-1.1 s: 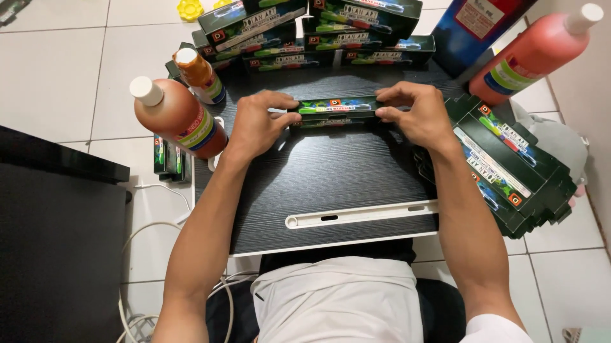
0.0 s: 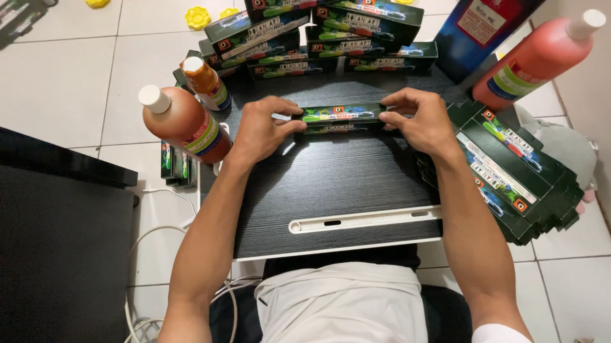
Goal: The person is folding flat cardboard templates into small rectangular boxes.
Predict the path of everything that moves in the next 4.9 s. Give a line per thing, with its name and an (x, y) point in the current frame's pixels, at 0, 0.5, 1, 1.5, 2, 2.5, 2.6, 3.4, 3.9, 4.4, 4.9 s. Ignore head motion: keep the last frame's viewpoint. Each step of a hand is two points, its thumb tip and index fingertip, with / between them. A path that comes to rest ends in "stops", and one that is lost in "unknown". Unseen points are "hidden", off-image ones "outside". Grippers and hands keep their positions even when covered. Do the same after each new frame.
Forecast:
folded dark green printed box: (341, 118) (323, 88) outside (178, 152) (184, 156) (184, 166) stops
flat green-and-white cardboard box template: (507, 170) (507, 170) (507, 170) (507, 170) (507, 170) (507, 170) (507, 170) (507, 170) (507, 170) (507, 170) (497, 161)
left hand: (305, 128)/(301, 110) (289, 122)/(280, 90) outside (190, 159)/(173, 157) (195, 170)/(191, 171) (180, 190)/(185, 184) (299, 142)/(296, 141) (336, 138)/(333, 133) (340, 141)/(336, 137) stops
right hand: (385, 117)/(385, 102) (401, 82)/(403, 77) (360, 119)/(363, 115) (357, 124)/(358, 118) (356, 124)/(358, 118) (355, 123)/(360, 119) (352, 127)/(357, 122) (417, 147)/(428, 117) (456, 191)/(468, 166) (464, 177)/(462, 172) (457, 181)/(462, 179)

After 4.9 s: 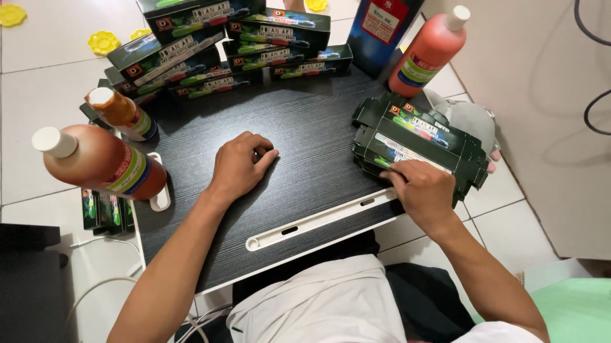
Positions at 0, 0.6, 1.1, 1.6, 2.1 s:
flat green-and-white cardboard box template: (418, 146) (440, 109) (290, 116) (270, 136) (269, 141)
left hand: (273, 155)/(269, 150) (272, 144)/(267, 142) (236, 119)/(238, 117) (261, 139)/(248, 122) (276, 216)/(266, 191)
right hand: (387, 170)/(391, 168) (507, 120)/(518, 122) (323, 114)/(335, 96) (300, 137)/(294, 133) (309, 141)/(302, 132)

